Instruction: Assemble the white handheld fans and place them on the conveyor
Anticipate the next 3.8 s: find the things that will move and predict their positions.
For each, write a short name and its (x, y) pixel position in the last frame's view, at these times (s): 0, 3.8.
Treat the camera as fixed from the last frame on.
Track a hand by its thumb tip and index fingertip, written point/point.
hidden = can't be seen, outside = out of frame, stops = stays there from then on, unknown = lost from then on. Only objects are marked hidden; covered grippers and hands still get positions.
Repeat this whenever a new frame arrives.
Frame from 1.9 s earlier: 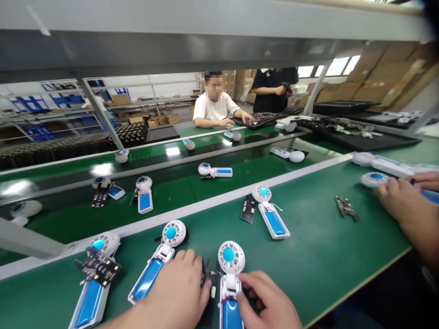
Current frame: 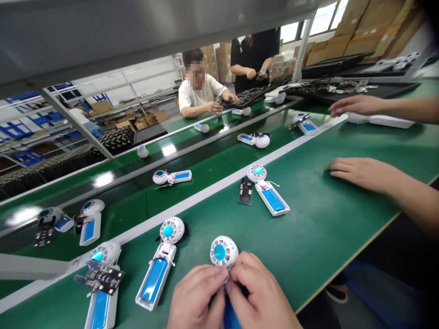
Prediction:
white handheld fan with blue battery: (228, 279) (81, 209)
right hand: (233, 278)/(234, 295) (247, 246)/(243, 250)

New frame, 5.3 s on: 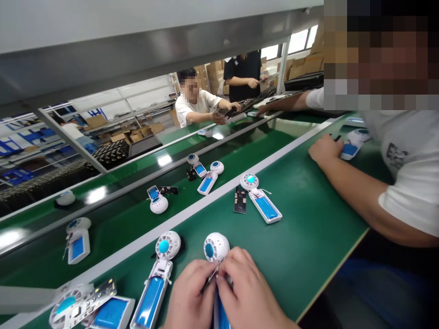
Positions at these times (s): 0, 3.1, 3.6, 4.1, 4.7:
white handheld fan with blue battery: (219, 276) (49, 253) stops
white handheld fan with blue battery: (210, 178) (156, 186) (192, 219) (234, 260) (228, 270)
left hand: (214, 277)/(223, 263) (155, 194)/(157, 188) unknown

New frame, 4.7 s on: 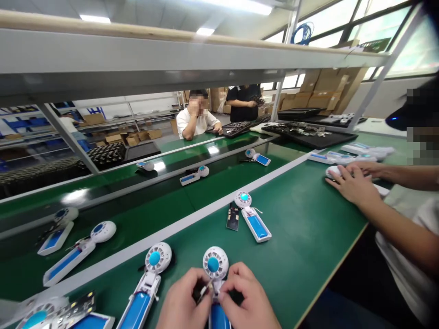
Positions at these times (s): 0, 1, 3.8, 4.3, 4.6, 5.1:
white handheld fan with blue battery: (217, 289) (216, 296) (109, 233) stops
white handheld fan with blue battery: (258, 157) (258, 157) (120, 216) (219, 287) (218, 295) (217, 296)
left hand: (205, 288)/(210, 288) (208, 302)/(221, 291) (121, 197)/(118, 177) (228, 277)/(216, 270) (203, 305)/(198, 291) (206, 308)/(215, 287)
right hand: (225, 289)/(222, 299) (222, 294)/(223, 312) unknown

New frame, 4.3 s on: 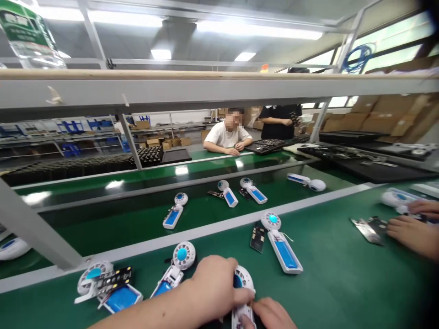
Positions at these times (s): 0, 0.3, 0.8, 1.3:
white handheld fan with blue battery: (241, 300) (242, 306) (240, 309) (235, 313)
left hand: (251, 294)/(238, 282) (222, 313)/(217, 298) (225, 317)/(235, 300) (225, 319)/(239, 307)

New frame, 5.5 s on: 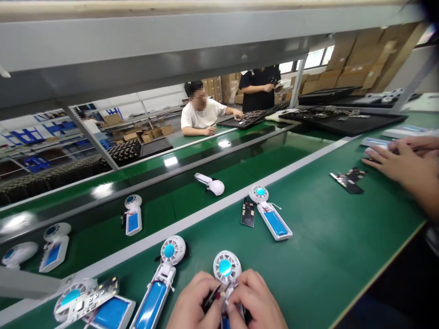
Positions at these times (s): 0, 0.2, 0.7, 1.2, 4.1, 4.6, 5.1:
white handheld fan with blue battery: (228, 291) (228, 294) (229, 296) (228, 295) outside stops
white handheld fan with blue battery: (209, 184) (209, 184) (209, 184) (209, 184) (202, 288) (206, 286) (196, 285)
left hand: (220, 300)/(228, 300) (220, 307)/(234, 296) (218, 305)/(232, 291) (220, 306)/(234, 292) (219, 253)/(218, 236) (198, 284)/(197, 256) (205, 288)/(209, 272)

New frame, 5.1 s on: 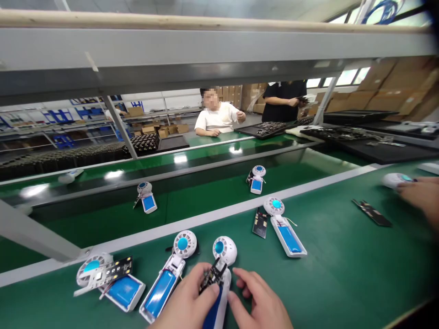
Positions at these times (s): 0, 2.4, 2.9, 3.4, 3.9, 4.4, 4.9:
white handheld fan with blue battery: (219, 277) (135, 200) stops
white handheld fan with blue battery: (257, 180) (257, 180) (222, 208) (247, 285) (249, 287) (248, 297) (252, 299)
left hand: (217, 285)/(219, 271) (187, 190)/(183, 187) (221, 225)/(214, 220) (231, 326)/(228, 318) (228, 289)/(224, 290) (235, 319)/(236, 292) (228, 311)/(241, 303)

